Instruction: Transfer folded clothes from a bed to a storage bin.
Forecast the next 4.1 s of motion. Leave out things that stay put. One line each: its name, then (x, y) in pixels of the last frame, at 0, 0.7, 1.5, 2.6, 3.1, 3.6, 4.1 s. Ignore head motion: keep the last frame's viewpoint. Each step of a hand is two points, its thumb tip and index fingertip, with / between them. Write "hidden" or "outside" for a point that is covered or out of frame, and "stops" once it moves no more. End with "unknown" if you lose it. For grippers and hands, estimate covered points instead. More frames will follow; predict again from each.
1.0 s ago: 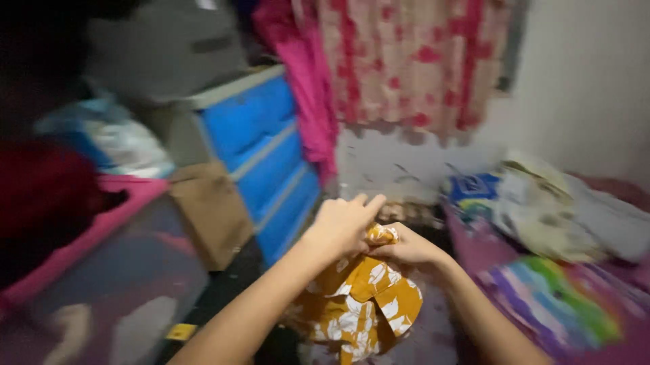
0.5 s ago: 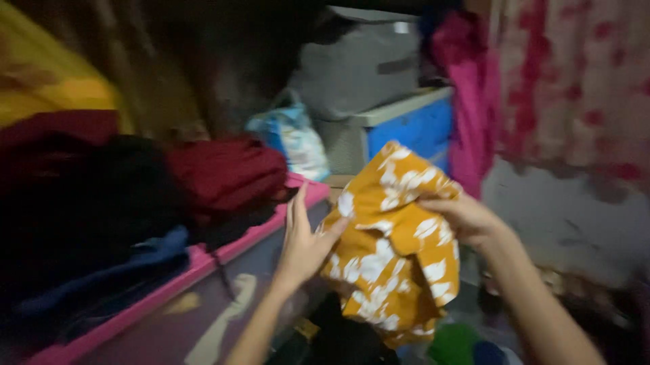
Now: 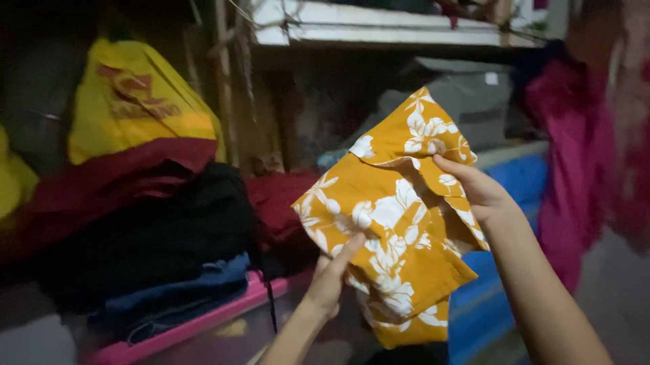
folded yellow garment with white flowers: (394, 215) (269, 178) (264, 201) (296, 167) hidden hidden hidden
left hand: (356, 241)/(362, 229) (224, 140)/(213, 139) (276, 236)/(249, 201) outside/(490, 348) outside outside outside
right hand: (438, 160)/(422, 157) (294, 139)/(286, 146) (287, 222)/(270, 200) outside outside outside outside

